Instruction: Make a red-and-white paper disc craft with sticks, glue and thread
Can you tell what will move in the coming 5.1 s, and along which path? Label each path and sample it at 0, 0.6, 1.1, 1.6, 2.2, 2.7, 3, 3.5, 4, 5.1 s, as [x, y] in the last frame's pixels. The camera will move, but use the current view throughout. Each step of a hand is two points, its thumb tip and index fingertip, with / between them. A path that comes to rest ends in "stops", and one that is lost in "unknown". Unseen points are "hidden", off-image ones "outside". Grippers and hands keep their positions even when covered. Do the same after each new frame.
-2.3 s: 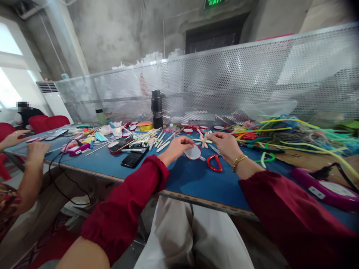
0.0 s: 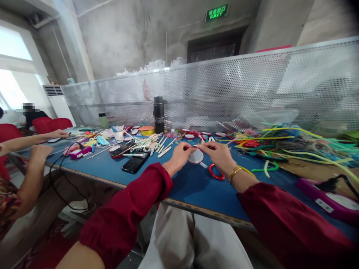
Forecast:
left hand: [195, 148]/[191, 149] [195, 148]/[191, 149] [195, 148]/[191, 149] [194, 147]/[191, 148] [192, 145]/[189, 146] [197, 143]/[193, 145] [199, 147]/[197, 145] [200, 150]/[198, 148] [200, 153]/[198, 149] [200, 154]/[196, 151]

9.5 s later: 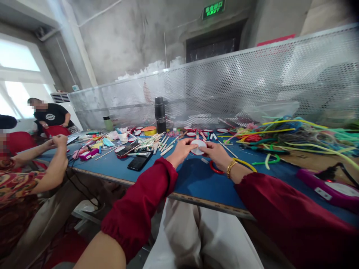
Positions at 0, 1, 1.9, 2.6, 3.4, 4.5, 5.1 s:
left hand: [199, 145]/[198, 142] [197, 142]/[196, 142] [197, 144]/[196, 141] [198, 144]/[196, 142] [197, 138]/[198, 140] [205, 149]/[201, 143] [197, 143]/[197, 140]

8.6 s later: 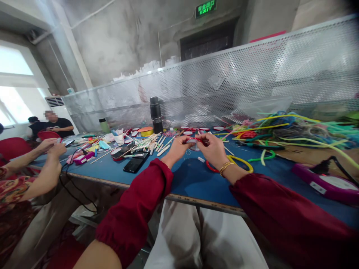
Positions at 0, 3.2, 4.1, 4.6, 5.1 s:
white paper disc with red trim: [193, 143] [205, 149] [204, 147] stops
left hand: [196, 144]/[194, 142] [205, 149]/[206, 148] [203, 148]/[205, 146] stops
right hand: [198, 141]/[196, 140] [235, 165]/[232, 162] [234, 162]/[239, 169] [234, 161]/[246, 174] [238, 159]/[240, 170]

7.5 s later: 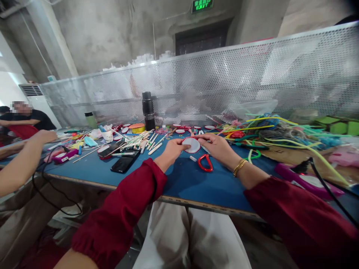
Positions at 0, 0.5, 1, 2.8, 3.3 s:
left hand: [194, 146]/[192, 145] [193, 148]/[191, 146] [192, 148]/[190, 144] [185, 139]/[187, 143] [187, 140]/[188, 144]

